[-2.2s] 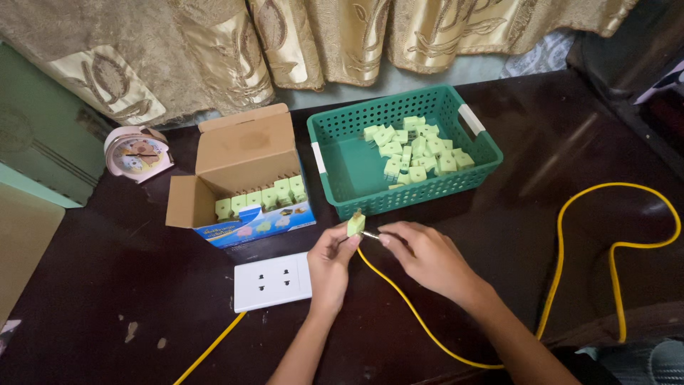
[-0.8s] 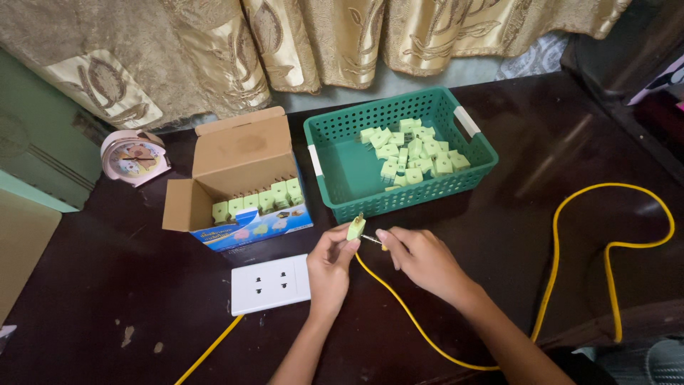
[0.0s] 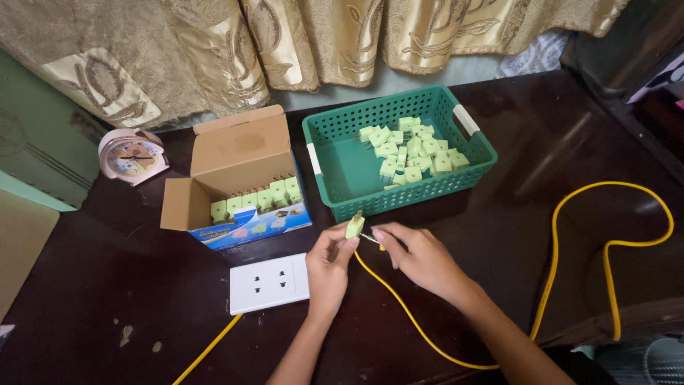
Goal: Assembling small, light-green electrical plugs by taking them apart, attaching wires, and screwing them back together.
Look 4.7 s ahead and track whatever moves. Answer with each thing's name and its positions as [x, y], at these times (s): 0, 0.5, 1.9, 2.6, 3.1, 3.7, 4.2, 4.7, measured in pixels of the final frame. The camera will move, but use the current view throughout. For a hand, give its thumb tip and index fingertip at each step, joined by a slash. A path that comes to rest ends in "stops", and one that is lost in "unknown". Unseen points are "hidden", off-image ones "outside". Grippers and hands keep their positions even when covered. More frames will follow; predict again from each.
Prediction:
right hand: [380, 235]/[373, 232] [376, 247]/[380, 242] [375, 247]/[383, 252] [373, 244]/[384, 255] [370, 258]/[391, 242] [368, 253]/[383, 246] [377, 237]/[381, 258] [378, 238]/[384, 262]

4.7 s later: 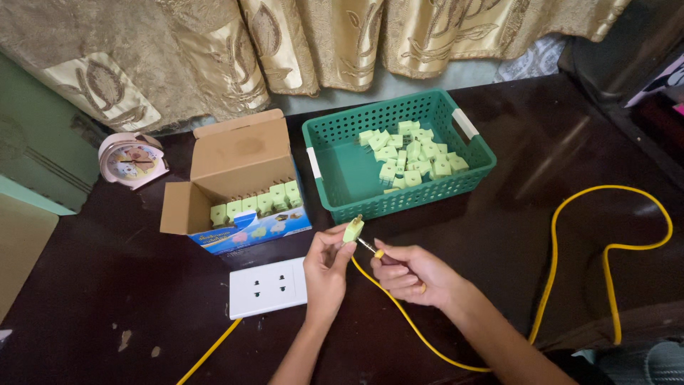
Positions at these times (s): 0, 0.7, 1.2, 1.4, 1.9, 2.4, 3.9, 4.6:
light-green plug with yellow cord: [353, 230] [346, 228] [339, 227] [323, 227] [289, 273] [276, 271] [280, 270] [284, 270]
maroon and yellow screwdriver: [385, 258] [412, 232] [419, 241] stops
left hand: [351, 243]/[347, 242] [350, 241]/[330, 213] [349, 240]/[320, 203] [337, 243]/[307, 199] [276, 297]/[248, 254] [292, 310]/[255, 259] [293, 304]/[253, 262] [298, 312]/[256, 263]
right hand: [377, 243]/[384, 267] [401, 238]/[412, 230] [344, 292]/[341, 300] [327, 291]/[325, 271] [296, 273]/[296, 262] [271, 282]/[271, 272] [273, 281]/[273, 270] [277, 284]/[276, 270]

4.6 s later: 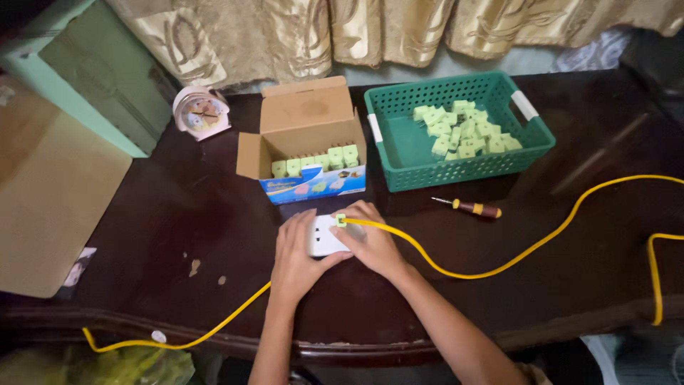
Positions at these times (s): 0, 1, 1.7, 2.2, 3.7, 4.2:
light-green plug with yellow cord: [341, 220] [343, 222] [354, 213] [344, 222] stops
right hand: [335, 232]/[334, 219] [336, 233]/[336, 218] [346, 221]/[344, 208] [337, 232]/[338, 221] stops

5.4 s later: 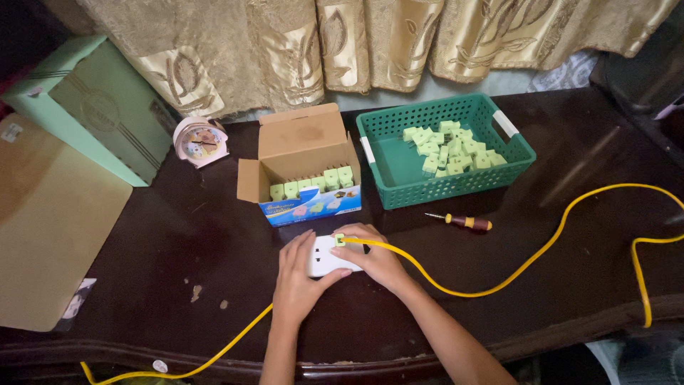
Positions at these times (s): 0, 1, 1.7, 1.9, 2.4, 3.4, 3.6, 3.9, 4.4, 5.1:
light-green plug with yellow cord: [339, 240] [340, 241] [347, 233] [343, 237] [360, 238] [423, 239] [422, 234] [421, 236] stops
maroon and yellow screwdriver: [462, 221] [462, 221] [462, 221] [462, 221] [462, 221] [461, 209] [448, 202] [435, 211] [430, 212] [426, 214]
left hand: [345, 273]/[315, 235] [343, 272]/[315, 235] [344, 275]/[314, 236] [344, 275]/[315, 237] [357, 255]/[354, 236] [429, 248]/[419, 233] [428, 243]/[418, 229] stops
right hand: [334, 252]/[334, 238] [334, 250]/[331, 235] [346, 238]/[337, 231] [340, 246]/[333, 238] [360, 242]/[355, 232] [458, 215]/[471, 205] [444, 192]/[449, 189] [434, 200]/[438, 193] [432, 204]/[431, 195] [430, 205]/[421, 197]

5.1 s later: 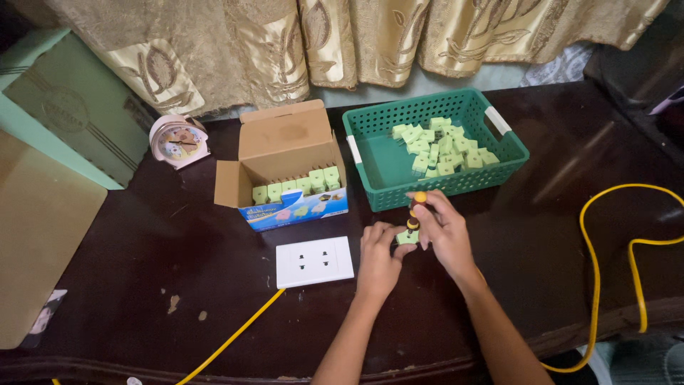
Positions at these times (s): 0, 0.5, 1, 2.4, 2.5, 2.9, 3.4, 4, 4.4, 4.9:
right hand: [420, 206]/[411, 197] [419, 210]/[426, 193] [431, 202]/[417, 190] [420, 207]/[422, 203] [421, 205]/[415, 196] [420, 210]/[426, 190] [425, 203]/[415, 185] [422, 205]/[421, 193] [417, 208]/[415, 196] [413, 213]/[419, 203]

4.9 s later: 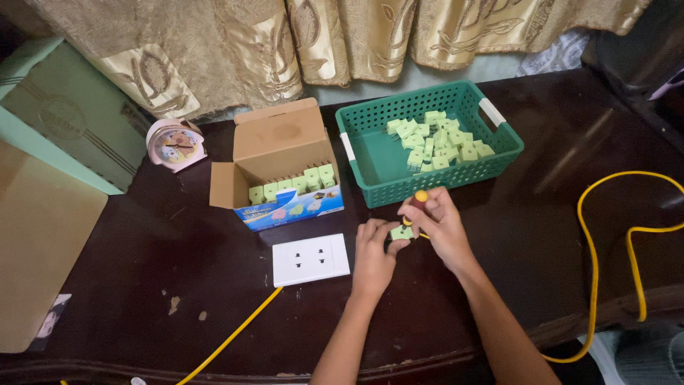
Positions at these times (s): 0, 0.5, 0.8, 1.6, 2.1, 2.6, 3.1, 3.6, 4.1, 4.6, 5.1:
maroon and yellow screwdriver: [413, 212] [413, 211] [418, 208] [410, 215] [414, 211] [415, 209] [409, 210] [411, 211] [409, 211] [415, 208] [430, 202]
left hand: [408, 242]/[399, 226] [409, 242]/[399, 227] [409, 242]/[398, 225] [407, 242]/[399, 227] [408, 242]/[398, 227] [408, 241]/[398, 226] [408, 240]/[398, 225] [407, 241]/[398, 225] [406, 241]/[397, 226] [407, 242]/[397, 226] [403, 246]/[385, 218]
right hand: [408, 208]/[415, 198] [407, 207]/[408, 194] [415, 201]/[412, 187] [406, 212]/[410, 206] [409, 204]/[418, 197] [413, 201]/[415, 193] [419, 200]/[407, 182] [416, 200]/[408, 185] [407, 204]/[406, 190] [416, 201]/[413, 186] [445, 187]/[442, 187]

